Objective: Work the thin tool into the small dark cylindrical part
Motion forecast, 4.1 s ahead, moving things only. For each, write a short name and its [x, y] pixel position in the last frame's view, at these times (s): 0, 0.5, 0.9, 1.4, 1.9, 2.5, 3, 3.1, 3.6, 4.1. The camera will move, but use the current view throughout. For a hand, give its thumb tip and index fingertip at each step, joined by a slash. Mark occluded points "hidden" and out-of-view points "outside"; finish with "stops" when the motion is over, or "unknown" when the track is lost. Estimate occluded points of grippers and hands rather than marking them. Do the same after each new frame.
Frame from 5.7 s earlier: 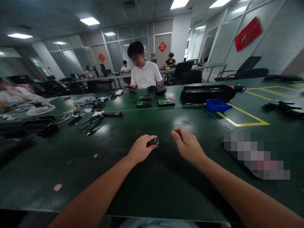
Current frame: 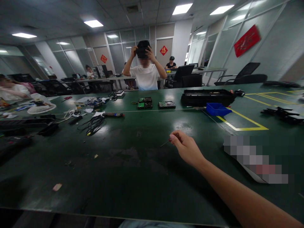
thin screwdriver: [170, 140] [170, 140] [170, 140] [171, 139] [173, 135] [175, 136] [174, 136] [172, 138] [174, 138] [176, 134]
small dark cylindrical motor: hidden hidden hidden [117, 120] [141, 126] [157, 142] [157, 143] stops
right hand: [172, 135]/[170, 138] [172, 135]/[170, 138] [172, 135]/[169, 138] [172, 135]/[171, 137] [175, 133]/[173, 135] [178, 132]/[176, 133] [177, 133]/[175, 134] [174, 135]/[175, 137] [176, 132]/[175, 135] [181, 126]/[178, 131]

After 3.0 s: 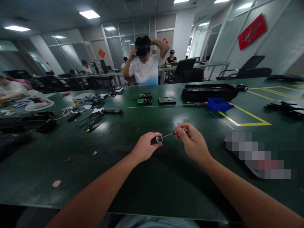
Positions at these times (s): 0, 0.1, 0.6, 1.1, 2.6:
small round motor end cap: [160, 139] [159, 139] [160, 142] [161, 141] [166, 146]
left hand: [161, 145]/[163, 137] [161, 145]/[163, 137] [161, 146]/[164, 139] [160, 145]/[164, 136] [164, 145]/[164, 145]
right hand: [177, 129]/[175, 130] [174, 131]/[175, 133] [176, 128]/[175, 131] [181, 122]/[179, 127] [180, 125]/[178, 126]

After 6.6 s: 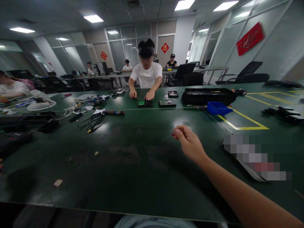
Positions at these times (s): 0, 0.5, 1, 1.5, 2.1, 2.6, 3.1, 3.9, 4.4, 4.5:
thin screwdriver: [173, 134] [173, 134] [172, 135] [172, 135] [171, 141] [169, 136] stops
small dark cylindrical motor: hidden hidden [44, 134] [136, 138] [152, 146] [153, 142] stops
right hand: [176, 129]/[173, 131] [176, 130]/[173, 131] [175, 130]/[172, 132] [175, 131]/[172, 133] [170, 135]/[171, 139] [172, 134]/[170, 134] [173, 133]/[171, 133] [173, 132]/[172, 134] [171, 134]/[174, 140] [172, 135]/[171, 137]

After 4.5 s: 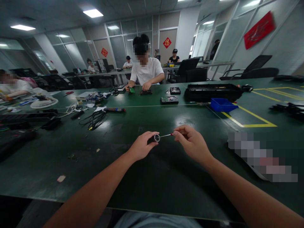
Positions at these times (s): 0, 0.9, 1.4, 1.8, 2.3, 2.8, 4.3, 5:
thin screwdriver: [172, 134] [173, 135] [173, 133] [174, 132] [171, 135] [171, 136] [174, 134] [178, 130]
small dark cylindrical motor: [154, 139] [155, 140] [155, 141] [155, 140] [156, 142] [155, 143] [152, 135] [163, 143]
small round motor end cap: [157, 138] [158, 139] [159, 140] [158, 138] [159, 142] [159, 143] [164, 144] [166, 143]
left hand: [157, 143]/[160, 134] [158, 144]/[161, 135] [158, 144]/[162, 135] [157, 144]/[161, 134] [158, 146]/[162, 136] [157, 147]/[161, 137] [155, 139]/[156, 130] [169, 146]/[166, 141]
right hand: [174, 133]/[174, 134] [176, 131]/[172, 128] [178, 126]/[174, 129] [179, 125]/[176, 129] [175, 130]/[172, 132] [172, 134]/[170, 135] [176, 130]/[174, 132] [181, 127]/[178, 128]

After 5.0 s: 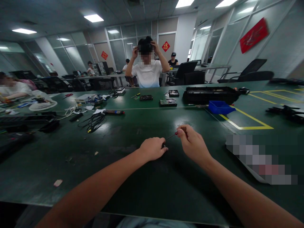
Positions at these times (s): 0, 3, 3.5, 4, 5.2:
thin screwdriver: [176, 133] [172, 136] [172, 136] [170, 139] [169, 138]
small dark cylindrical motor: hidden hidden hidden [56, 135] [152, 141]
right hand: [179, 130]/[176, 130] [175, 131]/[173, 134] [174, 131]/[172, 135] [172, 132]/[170, 136] [173, 134]/[171, 133]

